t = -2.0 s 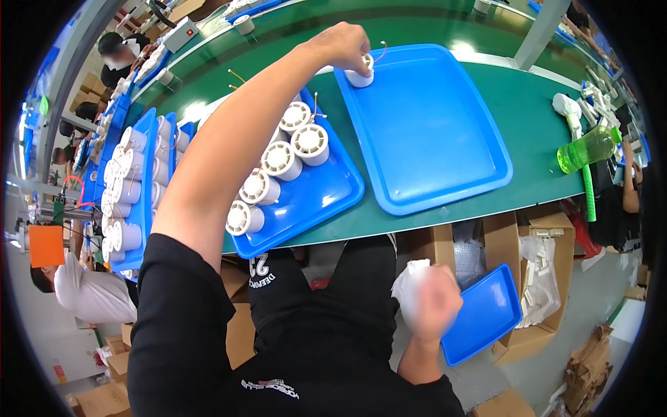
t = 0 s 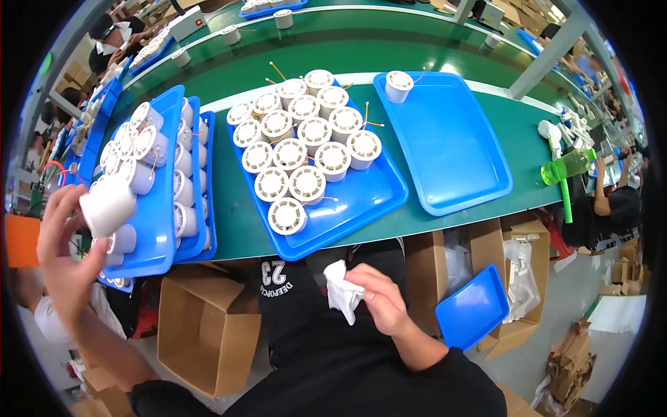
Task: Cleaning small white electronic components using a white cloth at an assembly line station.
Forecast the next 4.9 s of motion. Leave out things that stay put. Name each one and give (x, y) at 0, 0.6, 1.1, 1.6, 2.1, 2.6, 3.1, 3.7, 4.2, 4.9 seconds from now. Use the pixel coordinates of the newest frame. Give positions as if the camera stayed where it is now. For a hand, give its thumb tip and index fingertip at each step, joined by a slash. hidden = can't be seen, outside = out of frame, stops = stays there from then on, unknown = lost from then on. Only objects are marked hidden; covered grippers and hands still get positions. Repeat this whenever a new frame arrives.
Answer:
white cleaning cloth: (342, 290) (346, 241) (360, 255) (361, 259) (397, 194) (416, 216) (406, 220) (416, 226) (416, 225) (419, 240)
white cylindrical component with wire: (107, 205) (338, 245) (347, 236) (336, 238) (302, 229) (282, 228) (283, 232) (328, 242) (316, 232) (282, 217)
left hand: (105, 244)/(90, 193) (332, 265)/(337, 220) (342, 264)/(325, 226) (332, 267)/(317, 221) (270, 243)/(305, 224) (262, 239)/(304, 223) (261, 242)/(311, 228) (343, 270)/(295, 238) (327, 262)/(288, 225) (256, 234)/(298, 210)
right hand: (363, 298)/(344, 280) (359, 273)/(351, 256) (345, 278)/(345, 263) (371, 252)/(367, 236) (438, 197)/(417, 170) (452, 220)/(440, 191) (443, 225)/(434, 197) (449, 228)/(444, 204) (448, 227)/(442, 204) (445, 244)/(448, 230)

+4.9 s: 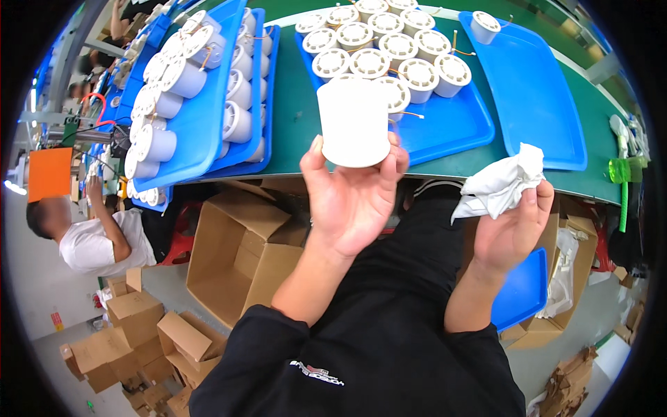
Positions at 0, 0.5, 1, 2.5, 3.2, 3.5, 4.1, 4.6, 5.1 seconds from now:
white cleaning cloth: (502, 183) (501, 185) (496, 193) (441, 234) (393, 261) (423, 243) (438, 200) (446, 197) (449, 174)
white cylindrical component with wire: (354, 122) (342, 144) (487, 162) (507, 36) stops
white cylindrical component with wire: (156, 144) (156, 144) (156, 144) (156, 144) (157, 140) (177, 95) (427, 177) (413, 187) (409, 197)
left hand: (319, 139)/(372, 120) (336, 149)/(398, 137) (455, 190)/(471, 151) (254, 54)/(240, 32) (162, 143)/(149, 113) (204, 142)/(165, 65) (413, 218)/(407, 165) (425, 220)/(397, 161) (397, 224)/(403, 179)
right hand: (529, 195)/(534, 180) (527, 196)/(532, 180) (488, 200)/(504, 186) (452, 229)/(452, 222) (400, 256)/(400, 247) (443, 244)/(447, 231) (426, 212)/(433, 203) (442, 220)/(442, 200) (457, 197)/(451, 158)

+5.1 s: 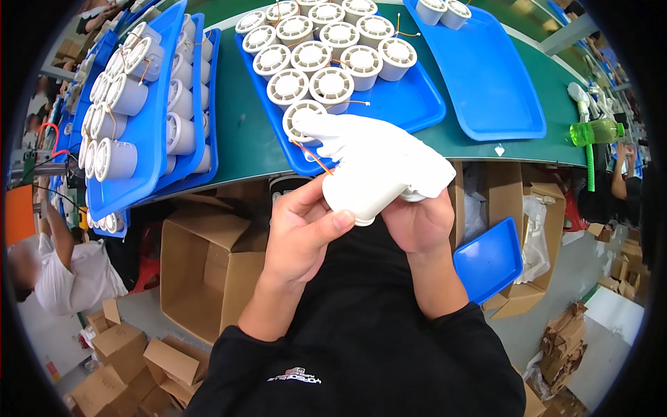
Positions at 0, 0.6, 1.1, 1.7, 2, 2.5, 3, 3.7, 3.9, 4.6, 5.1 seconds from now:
white cleaning cloth: (401, 156) (486, 141) (459, 153) (460, 171) (462, 172) (458, 170) (457, 172) (447, 175) (450, 175) (457, 199) (440, 193)
white cylindrical component with wire: (362, 186) (343, 158) (355, 158) (377, 165) (366, 157) (320, 144) (264, 176) (252, 196) (260, 204) (366, 115) (339, 118)
left hand: (352, 215)/(353, 168) (290, 172)/(363, 158) (300, 169)/(369, 160) (387, 207)/(341, 148) (346, 185)/(346, 142) (291, 150)/(361, 145) (314, 174)/(314, 188) (293, 210)/(302, 201) (293, 214)/(310, 212) (364, 126)/(368, 93) (270, 121)/(252, 66)
right hand: (413, 179)/(401, 140) (523, 178)/(516, 123) (505, 171)/(477, 130) (471, 194)/(486, 168) (475, 194)/(488, 169) (482, 188)/(487, 160) (486, 181)/(478, 154) (472, 191)/(478, 161) (470, 191)/(478, 162) (471, 211)/(479, 191) (457, 203)/(461, 178)

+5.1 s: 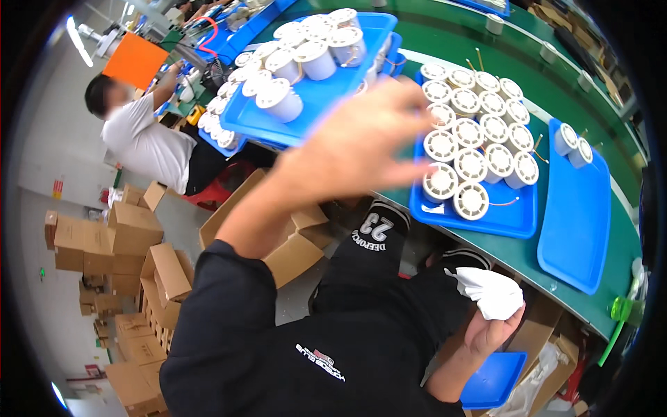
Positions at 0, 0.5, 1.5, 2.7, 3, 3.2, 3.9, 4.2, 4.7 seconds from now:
white cleaning cloth: (492, 291) (453, 273) (452, 265) (476, 248) (475, 235) (475, 239) (504, 270) (493, 281) (488, 239)
white cylindrical component with wire: (279, 100) (276, 102) (434, 233) (443, 248) (441, 243) (444, 238) (442, 230) (438, 224) (438, 240)
left hand: (423, 166)/(434, 121) (267, 109)/(273, 79) (420, 261)/(410, 204) (428, 263)/(433, 218) (431, 271)/(435, 224) (429, 262)/(439, 229) (412, 226)/(435, 235) (415, 236)/(432, 230) (424, 268)/(425, 229)
right hand: (499, 305)/(513, 288) (465, 284)/(477, 270) (439, 254)/(460, 221) (494, 273)/(483, 211) (509, 264)/(481, 207) (513, 249)/(484, 206) (554, 262)/(536, 249) (510, 263)/(526, 266) (476, 222)/(496, 235)

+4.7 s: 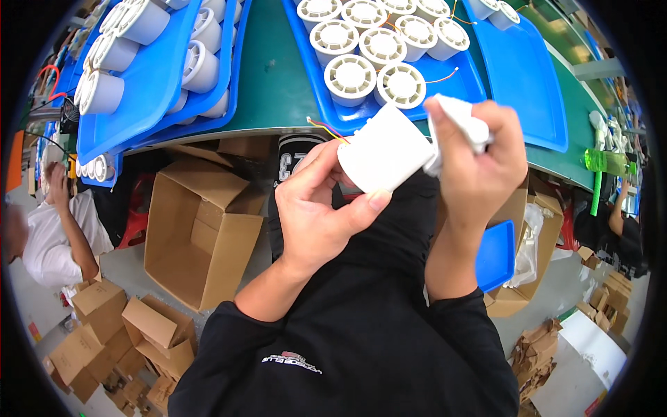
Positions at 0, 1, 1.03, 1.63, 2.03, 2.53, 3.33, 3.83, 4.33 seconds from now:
white cleaning cloth: (456, 127) (467, 162) (467, 163) (461, 166) (456, 163) (390, 141) (439, 116) (492, 194) (432, 238)
white cylindrical component with wire: (386, 150) (373, 140) (369, 136) (311, 110) (287, 121) (308, 133) (293, 166) (390, 189) (402, 193)
left hand: (386, 194)/(363, 143) (371, 182)/(347, 131) (355, 171)/(348, 130) (271, 130)/(357, 123) (263, 140)/(344, 130) (269, 153)/(369, 134) (325, 158)/(357, 163) (358, 212)/(379, 212) (360, 214)/(396, 226)
right hand: (430, 110)/(464, 120) (496, 131)/(496, 130) (496, 132)/(497, 130) (488, 139)/(490, 134) (462, 146)/(482, 136) (370, 139)/(378, 109) (412, 119)/(440, 100) (481, 195)/(497, 177) (403, 238)/(431, 223)

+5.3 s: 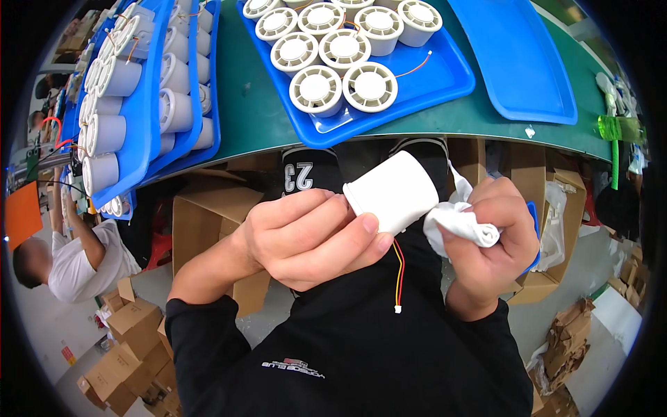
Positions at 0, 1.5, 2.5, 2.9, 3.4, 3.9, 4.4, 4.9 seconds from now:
white cleaning cloth: (456, 222) (452, 216) (414, 207) (362, 228) (303, 135) (526, 193) (551, 189) (503, 246)
white cylindrical component with wire: (391, 195) (511, 5) outside stops
white cylindrical component with wire: (100, 173) (100, 173) (100, 173) (110, 164) (93, 153) (259, 97) (483, 231) (517, 195)
left hand: (367, 224)/(378, 225) (493, 19)/outside unknown
right hand: (434, 218)/(466, 215) (444, 215)/(458, 205) (424, 198)/(419, 189) (372, 211)/(362, 205) (387, 153)/(333, 65) (543, 138)/(499, 103) (556, 165)/(548, 131) (514, 250)/(505, 252)

